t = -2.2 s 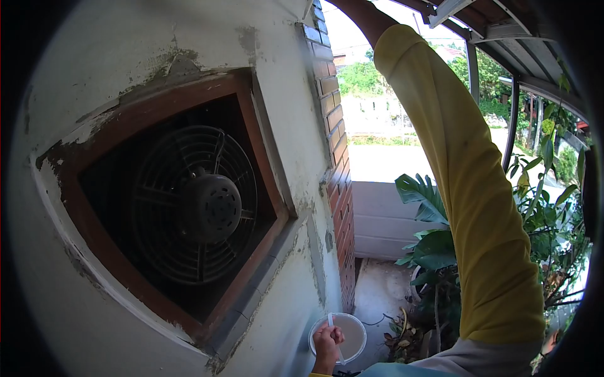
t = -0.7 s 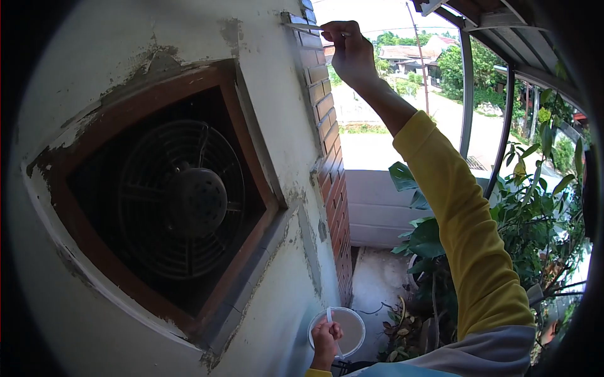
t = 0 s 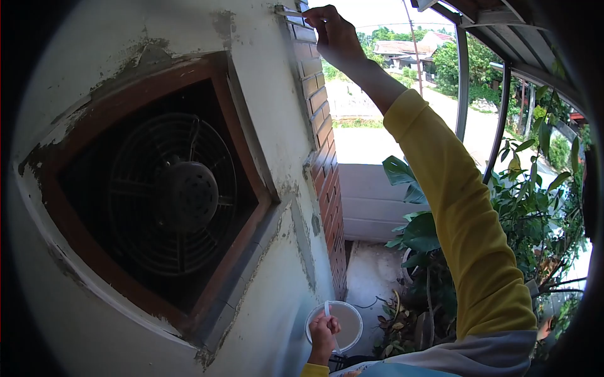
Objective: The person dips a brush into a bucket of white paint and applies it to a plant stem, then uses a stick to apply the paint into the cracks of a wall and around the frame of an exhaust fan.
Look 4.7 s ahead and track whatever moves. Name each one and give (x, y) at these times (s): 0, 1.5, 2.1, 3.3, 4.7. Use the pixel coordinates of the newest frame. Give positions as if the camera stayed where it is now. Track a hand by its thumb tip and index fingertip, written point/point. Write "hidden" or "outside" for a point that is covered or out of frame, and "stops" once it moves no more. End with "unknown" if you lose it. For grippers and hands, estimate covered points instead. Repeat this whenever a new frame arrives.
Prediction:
small white paint bucket: (335, 326) (344, 315) (342, 315) (329, 322) (327, 322)
long thin paintbrush: (296, 14) (365, 314) (375, 306) (363, 158) (360, 154)
left hand: (328, 316)/(333, 306) (330, 309)/(337, 299) (330, 311)/(337, 300) (317, 321)/(321, 305) (314, 321)/(320, 306)
right hand: (313, 26)/(315, 17) (372, 316)/(372, 314) (410, 297)/(403, 299) (403, 160)/(396, 159) (391, 144)/(387, 149)

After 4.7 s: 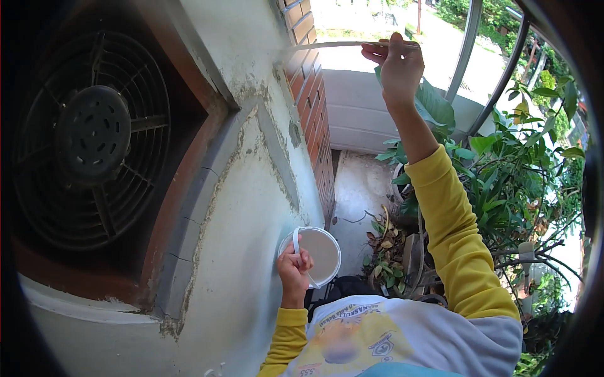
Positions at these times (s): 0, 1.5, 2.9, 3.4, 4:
long thin paintbrush: (349, 43) (349, 31) (326, 131) (318, 132) (317, 122)
right hand: (394, 34)/(387, 42) (386, 11)/(386, 25) (354, 156)/(357, 154) (336, 165)/(342, 163) (340, 151)/(346, 148)

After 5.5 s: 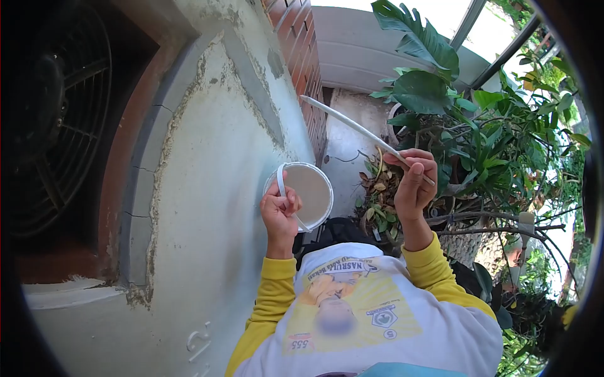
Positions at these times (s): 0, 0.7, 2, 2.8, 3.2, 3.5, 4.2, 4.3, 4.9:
long thin paintbrush: (368, 134) (331, 199) (346, 191) (353, 167) (343, 84) (333, 83) (332, 102) (329, 95) (326, 76)
right hand: (418, 166)/(409, 161) (333, 201)/(337, 200) (378, 191)/(369, 193) (416, 178)/(403, 178) (390, 110)/(378, 104) (369, 105)/(359, 100) (355, 114)/(350, 113) (351, 105)/(345, 104) (357, 98)/(350, 94)

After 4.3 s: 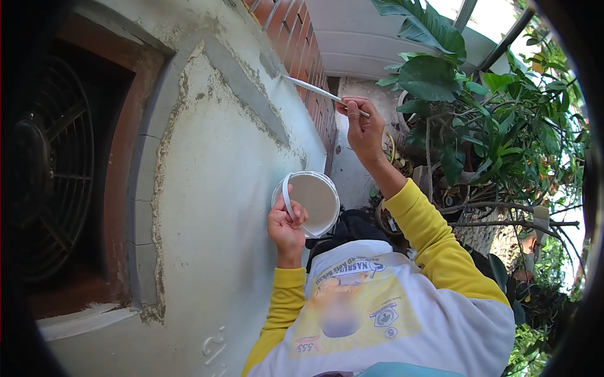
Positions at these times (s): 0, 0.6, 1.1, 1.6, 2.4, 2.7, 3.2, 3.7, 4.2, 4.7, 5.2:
small white paint bucket: (307, 203) (306, 203) (306, 204) (305, 207) (302, 211) (301, 212) (298, 216) stops
long thin paintbrush: (327, 94) (319, 76) (329, 108) (319, 53) (302, 12) (292, 24) outside outside outside outside outside
right hand: (351, 103)/(345, 103) (355, 98)/(348, 95) (353, 118)/(349, 118) (351, 62)/(344, 62) (355, 52)/(348, 47) (344, 55)/(339, 49) unknown

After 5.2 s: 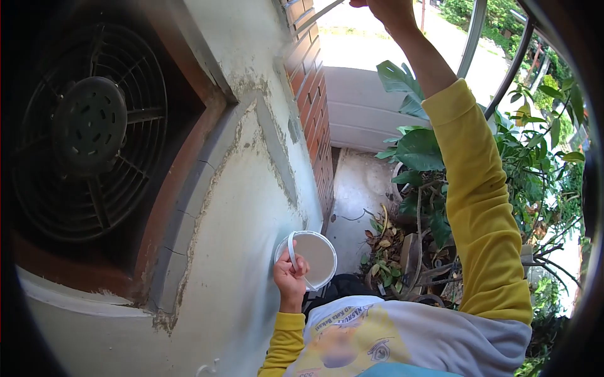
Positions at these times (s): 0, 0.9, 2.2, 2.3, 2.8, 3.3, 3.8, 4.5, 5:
long thin paintbrush: (327, 9) (335, 29) (326, 66) (334, 47) (322, 36) (322, 23) (315, 42) (338, 39) (331, 46)
right hand: outside (358, 15)/(354, 20) (345, 68)/(347, 64) (353, 52)/(356, 48) (336, 33)/(339, 33) (330, 18)/(332, 16) (332, 53)/(333, 48) (361, 38)/(359, 41) (353, 45)/(354, 46)

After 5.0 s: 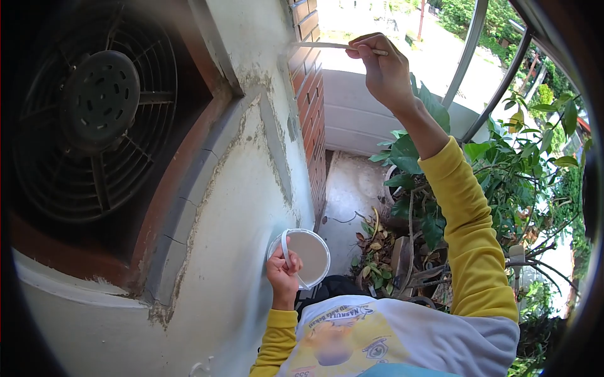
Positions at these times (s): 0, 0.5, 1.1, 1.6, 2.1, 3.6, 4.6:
long thin paintbrush: (340, 46) (347, 44) (341, 85) (368, 166) (357, 241) (351, 244) (335, 96)
right hand: (360, 46)/(361, 47) (371, 47)/(370, 49) (365, 94)/(366, 93) (405, 191)/(406, 182) (376, 242)/(377, 236) (393, 237)/(390, 237) (420, 105)/(410, 100)

